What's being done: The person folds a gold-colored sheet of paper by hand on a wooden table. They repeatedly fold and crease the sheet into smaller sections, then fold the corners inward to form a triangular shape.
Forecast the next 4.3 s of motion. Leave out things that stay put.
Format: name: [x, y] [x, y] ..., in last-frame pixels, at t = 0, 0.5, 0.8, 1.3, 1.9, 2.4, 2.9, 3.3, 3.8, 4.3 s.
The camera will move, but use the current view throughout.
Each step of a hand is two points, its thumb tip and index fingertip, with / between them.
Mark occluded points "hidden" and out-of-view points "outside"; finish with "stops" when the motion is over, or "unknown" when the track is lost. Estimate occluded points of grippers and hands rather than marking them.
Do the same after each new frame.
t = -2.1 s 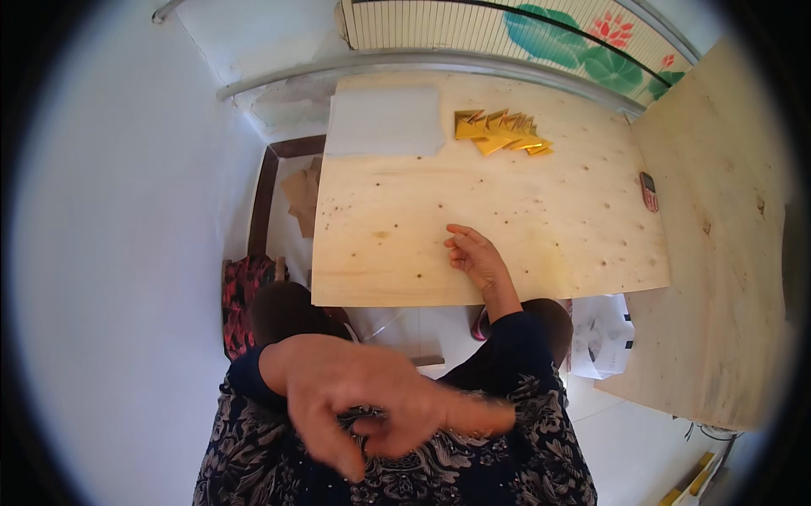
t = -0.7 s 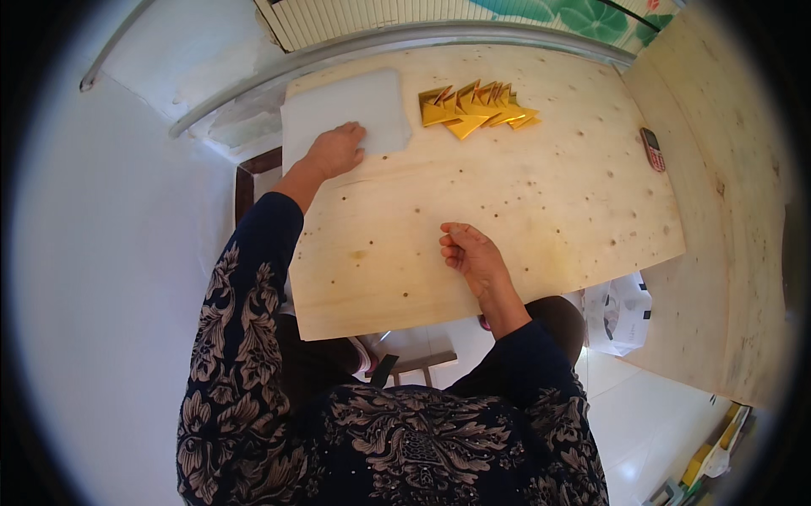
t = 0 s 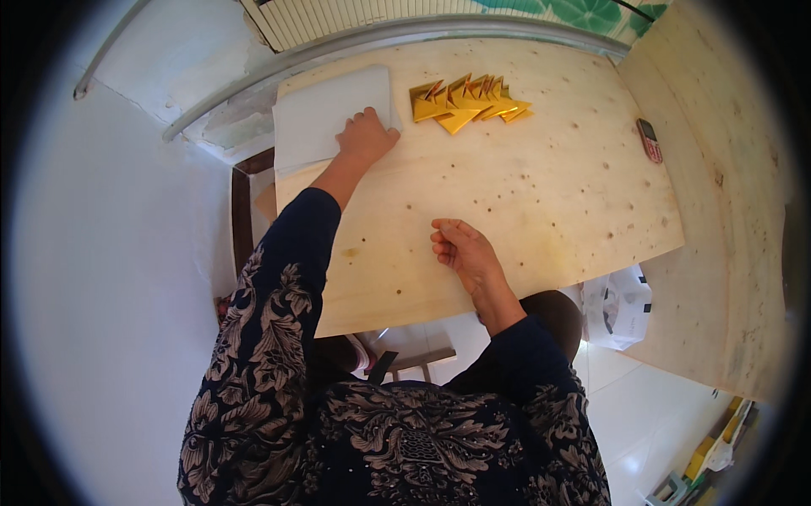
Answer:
gold foil paper sheet with white back: [332, 115] [331, 109] [331, 111] [363, 251] [495, 384] [490, 396] [493, 409] [495, 396] [495, 428] [498, 396]
left hand: [390, 132]/[371, 121] [374, 116]/[363, 123] [364, 109]/[355, 114] [417, 286]/[405, 285] [389, 354]/[397, 357] [422, 368]/[422, 359] [435, 386]/[432, 374] [437, 369]/[434, 358] [435, 437]/[434, 435] [446, 366]/[439, 341]
right hand: [443, 222]/[434, 226] [442, 221]/[433, 224] [441, 221]/[434, 218] [431, 284]/[433, 249] [531, 409]/[531, 409] [522, 419]/[522, 412] [546, 402]/[534, 392] [556, 395]/[532, 397] [537, 408]/[531, 392] [531, 401]/[529, 387]

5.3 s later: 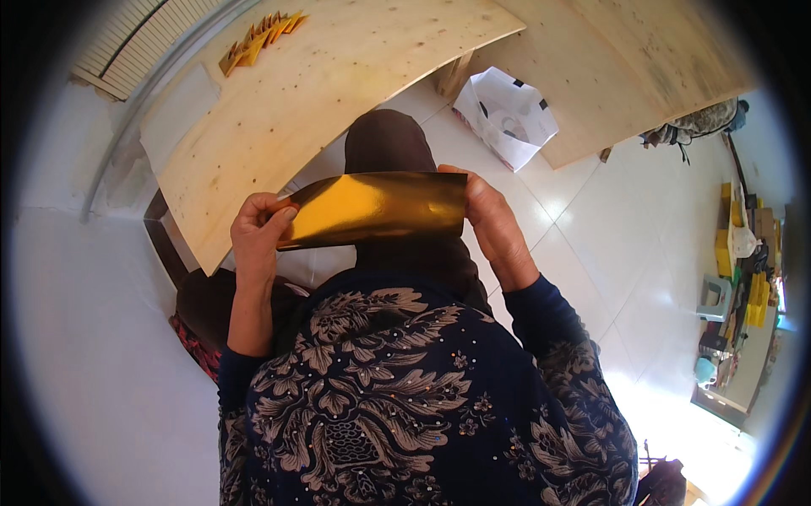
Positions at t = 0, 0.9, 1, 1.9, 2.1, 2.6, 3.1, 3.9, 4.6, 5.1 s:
gold foil paper sheet with white back: [376, 207] [355, 194] [355, 194] [309, 212] [284, 232] [286, 265] [292, 258] [295, 263] [279, 250] [279, 247]
left hand: [290, 208]/[280, 201] [272, 240]/[257, 240] [272, 241]/[256, 241] [211, 254]/[198, 248] [246, 253]/[226, 245] [288, 232]/[273, 230] [284, 228]/[267, 230] [285, 223]/[281, 221] [233, 224]/[222, 216] [236, 219]/[226, 210]
right hand: [468, 178]/[440, 171] [447, 160]/[448, 146] [448, 159]/[448, 146] [403, 165]/[401, 163] [339, 204]/[349, 195] [307, 221]/[313, 201] [304, 226]/[306, 210] [304, 229]/[311, 216] [319, 215]/[323, 194] [333, 199]/[327, 188]

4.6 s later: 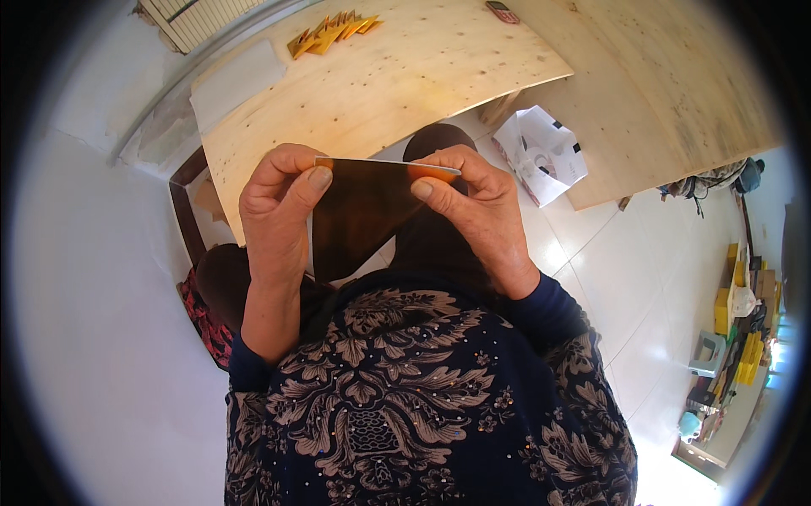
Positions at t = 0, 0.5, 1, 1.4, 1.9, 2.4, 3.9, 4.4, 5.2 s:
gold foil paper sheet with white back: [365, 213] [364, 210] [376, 210] [372, 225] [389, 223] [393, 215] [356, 176] [339, 179] [321, 177]
left hand: [324, 176]/[316, 165] [326, 173]/[319, 161] [371, 175]/[362, 172] [373, 179]/[369, 176] [384, 181]/[377, 177] [384, 183]/[380, 181] [256, 204]/[254, 200] [244, 207]/[239, 202] [222, 198]/[224, 192]
right hand: [412, 188]/[415, 173] [430, 177]/[420, 169] [387, 178]/[384, 152] [389, 183]/[384, 161] [401, 185]/[395, 162] [395, 190]/[391, 168] [500, 107]/[483, 112] [481, 105]/[463, 109] [461, 102]/[446, 108]

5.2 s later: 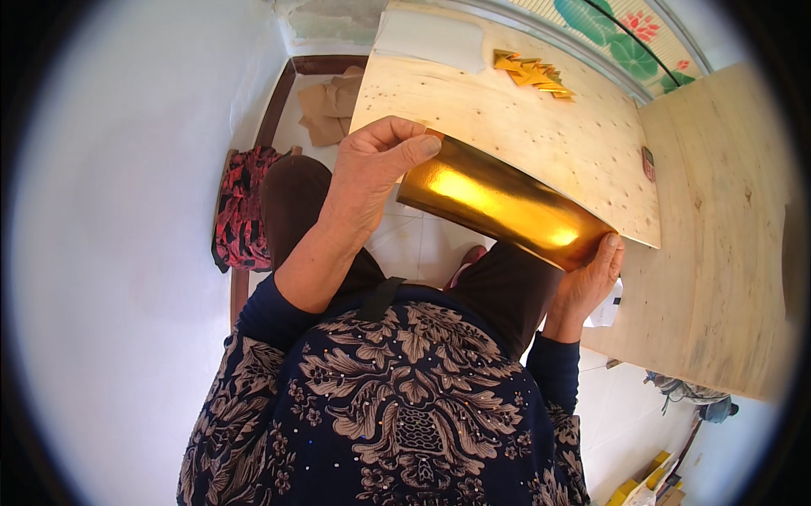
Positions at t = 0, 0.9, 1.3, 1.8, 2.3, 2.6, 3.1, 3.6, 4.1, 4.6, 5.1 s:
gold foil paper sheet with white back: [507, 202] [481, 185] [439, 152] [426, 154] [420, 143] [423, 156] stops
left hand: [432, 141]/[430, 135] [415, 124]/[411, 125] [377, 111]/[376, 116] [374, 126]/[367, 127] [481, 156]/[478, 151] [436, 151]/[418, 119] [404, 147]/[386, 116] [398, 149]/[383, 118] [421, 195]/[416, 152] [398, 203]/[398, 152] [401, 193]/[395, 148]
right hand: [618, 236]/[604, 229] [594, 215]/[581, 208] [519, 151]/[509, 156] [483, 145]/[488, 148] [480, 144]/[482, 145] [483, 146]/[485, 148] [429, 114]/[435, 104] [447, 161]/[470, 140] [453, 164]/[476, 143] [378, 152]/[400, 127] [439, 158]/[462, 136]

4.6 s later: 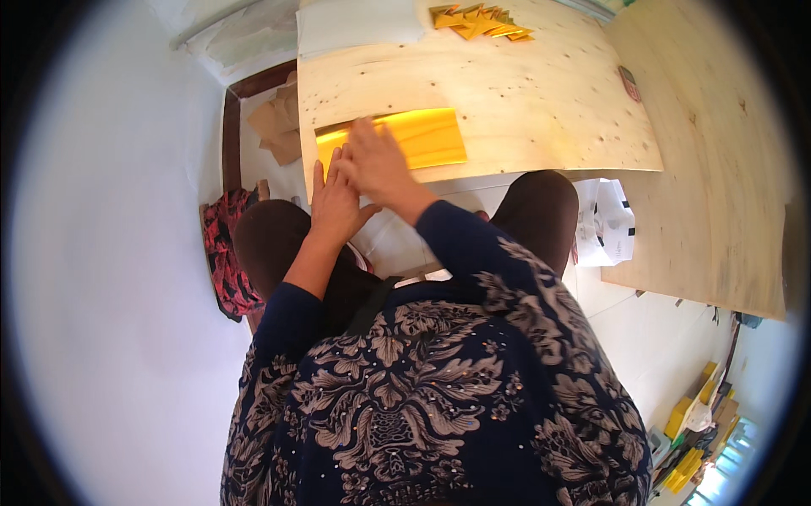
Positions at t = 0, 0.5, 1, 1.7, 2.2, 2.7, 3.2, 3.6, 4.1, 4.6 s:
gold foil paper sheet with white back: [392, 143] [386, 144] [387, 144] [387, 145] [389, 151] [389, 148] [389, 148] [388, 156] [483, 177] [521, 214]
left hand: [377, 206]/[359, 154] [376, 195]/[355, 151] [373, 147]/[350, 117] [366, 152]/[341, 120] [416, 173]/[400, 135] unknown
right hand: [339, 162]/[352, 127] [404, 144]/[422, 113] [402, 145]/[420, 113] [408, 146]/[423, 114] [419, 148]/[429, 119] [368, 157]/[378, 121] [467, 164]/[473, 151] [488, 170]/[478, 172] [536, 164]/[538, 116] [590, 168]/[585, 162]

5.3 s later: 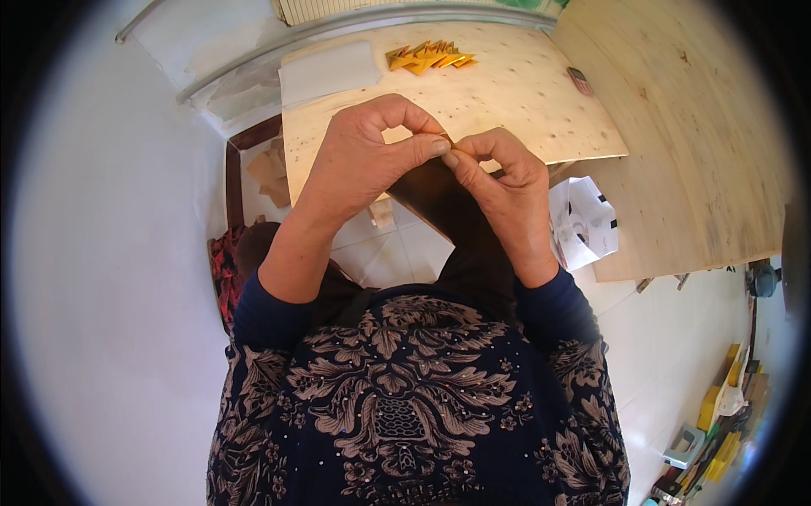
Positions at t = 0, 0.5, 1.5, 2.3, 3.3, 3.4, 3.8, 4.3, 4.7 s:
gold foil paper sheet with white back: [437, 196] [419, 175] [397, 159] [355, 173] [361, 172] [361, 172] [358, 170] [358, 172] [351, 172]
left hand: [441, 146]/[437, 138] [399, 114]/[396, 113] [259, 125]/[266, 118] [298, 165]/[297, 169] [344, 171]/[318, 153] [344, 172]/[318, 154] [336, 183]/[320, 155] [340, 172]/[316, 153] [377, 215]/[360, 181]
right hand: [448, 160]/[456, 155] [449, 174]/[458, 167] [505, 145]/[504, 149] [400, 141]/[408, 142] [401, 145]/[409, 145] [403, 145]/[411, 145] [314, 157]/[316, 144] [381, 172]/[388, 143] [384, 171]/[390, 143]

